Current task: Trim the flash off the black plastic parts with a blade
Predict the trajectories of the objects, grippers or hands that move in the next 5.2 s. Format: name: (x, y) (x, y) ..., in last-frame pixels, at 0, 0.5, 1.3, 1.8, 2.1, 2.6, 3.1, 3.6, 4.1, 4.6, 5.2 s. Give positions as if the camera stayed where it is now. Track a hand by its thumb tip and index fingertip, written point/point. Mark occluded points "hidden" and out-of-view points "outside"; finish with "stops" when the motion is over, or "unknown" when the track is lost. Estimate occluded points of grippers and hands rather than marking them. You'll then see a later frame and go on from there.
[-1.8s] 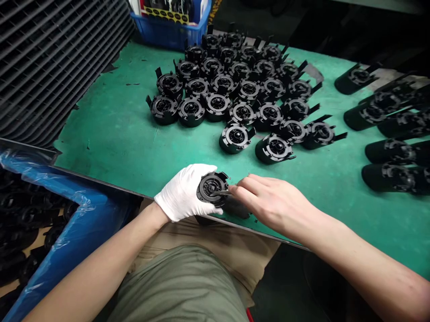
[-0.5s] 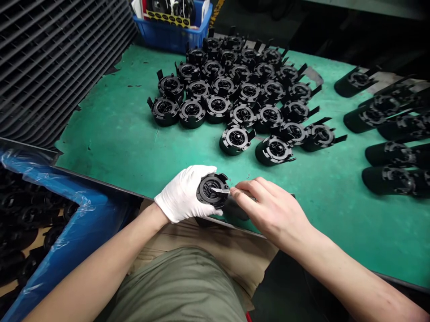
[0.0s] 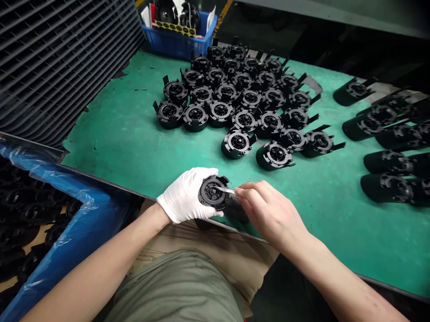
metal craft knife: (230, 191) (251, 208) (237, 188) (231, 189) (231, 188) (231, 188) (230, 188) (229, 188) (231, 192) stops
left hand: (223, 214)/(218, 174) (227, 205)/(210, 161) (220, 227)/(225, 177) (220, 231)/(226, 181) (225, 232)/(226, 186) (224, 230)/(227, 183) (222, 230)/(226, 181) stops
right hand: (245, 197)/(239, 197) (249, 212)/(248, 201) (246, 191)/(241, 186) (239, 192)/(236, 186) (239, 191)/(236, 186) (240, 189)/(235, 186) (240, 190)/(235, 187) (241, 187)/(236, 187) (242, 200)/(239, 191) (240, 199)/(236, 193) (246, 198)/(235, 194)

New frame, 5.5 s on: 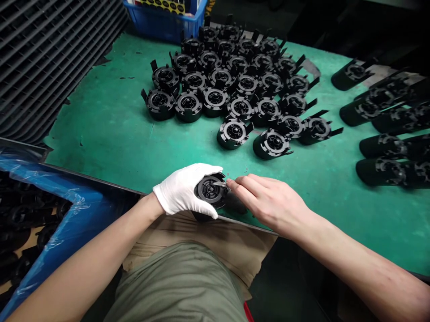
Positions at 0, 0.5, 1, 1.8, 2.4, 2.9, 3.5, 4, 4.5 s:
black cylindrical plastic part: (210, 190) (211, 190) (210, 190) (211, 190) (223, 190) stops
metal craft knife: (225, 184) (228, 181) (226, 185) (226, 183) (243, 195) stops
left hand: (217, 222)/(221, 171) (218, 221)/(221, 170) (217, 221)/(222, 170) (214, 220)/(223, 169) (232, 216)/(227, 175) stops
right hand: (243, 189)/(230, 184) (239, 187)/(233, 179) (242, 187)/(233, 181) (237, 185)/(231, 180) (252, 207)/(247, 198) (250, 202)/(245, 196) (253, 198)/(248, 199) (250, 203)/(248, 199) (251, 203)/(248, 202)

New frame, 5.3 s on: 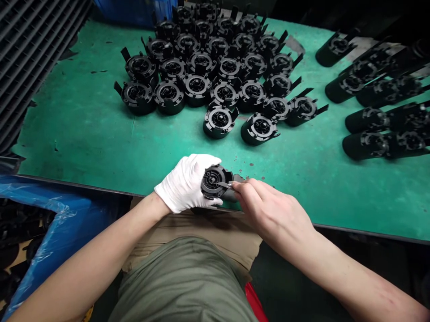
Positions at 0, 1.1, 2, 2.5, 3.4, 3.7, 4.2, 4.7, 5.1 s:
left hand: (227, 206)/(220, 164) (228, 206)/(221, 163) (226, 208)/(219, 162) (221, 199)/(221, 162) (219, 197)/(220, 162) stops
right hand: (241, 194)/(239, 196) (236, 200)/(237, 199) (246, 199)/(239, 201) (241, 199)/(237, 196) (236, 200)/(235, 195) (238, 198)/(237, 198) (238, 198)/(237, 195) (242, 200)/(239, 205) (249, 196)/(240, 203)

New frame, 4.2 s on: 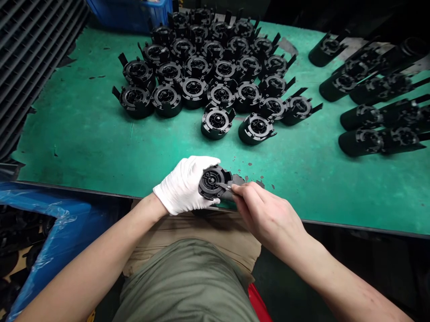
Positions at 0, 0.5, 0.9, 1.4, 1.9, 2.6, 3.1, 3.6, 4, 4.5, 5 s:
left hand: (219, 197)/(220, 163) (219, 197)/(220, 163) (218, 196)/(220, 165) (219, 199)/(220, 163) (217, 201)/(219, 164) (221, 205)/(204, 175) (218, 201)/(213, 161) (216, 199)/(213, 163) (217, 197)/(215, 163) (217, 198)/(217, 167) (218, 199)/(216, 163)
right hand: (237, 197)/(236, 195) (242, 199)/(239, 205) (248, 195)/(239, 203) (249, 188)/(243, 196) (245, 190)/(240, 195) (245, 201)/(241, 191) (242, 190)/(233, 180) (244, 190)/(232, 180) (247, 189)/(233, 180) (243, 186)/(231, 180) (243, 189)/(234, 180)

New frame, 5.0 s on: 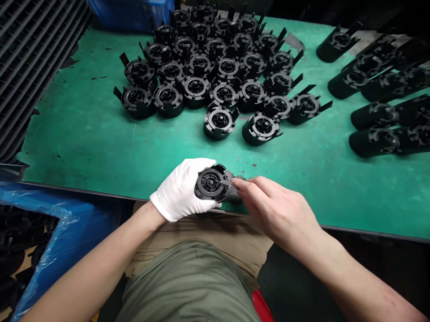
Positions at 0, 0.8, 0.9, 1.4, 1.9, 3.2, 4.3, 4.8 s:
black cylindrical plastic part: (211, 183) (211, 183) (211, 183) (212, 184) (211, 183) (212, 184) (200, 182) (199, 182)
metal craft knife: (230, 182) (230, 182) (230, 182) (230, 182) (228, 183) (231, 186) (219, 175) (214, 174)
left hand: (220, 201)/(218, 164) (221, 202)/(218, 164) (221, 202)/(218, 164) (221, 202)/(217, 164) (220, 201)/(218, 164) (225, 214)/(208, 159) (211, 211)/(206, 162) (211, 209)/(207, 162)
right hand: (247, 191)/(237, 182) (245, 194)/(236, 183) (244, 194)/(236, 184) (240, 192)/(233, 182) (241, 193)/(234, 183) (244, 196)/(236, 186) (231, 177)/(225, 173) (226, 174)/(219, 170)

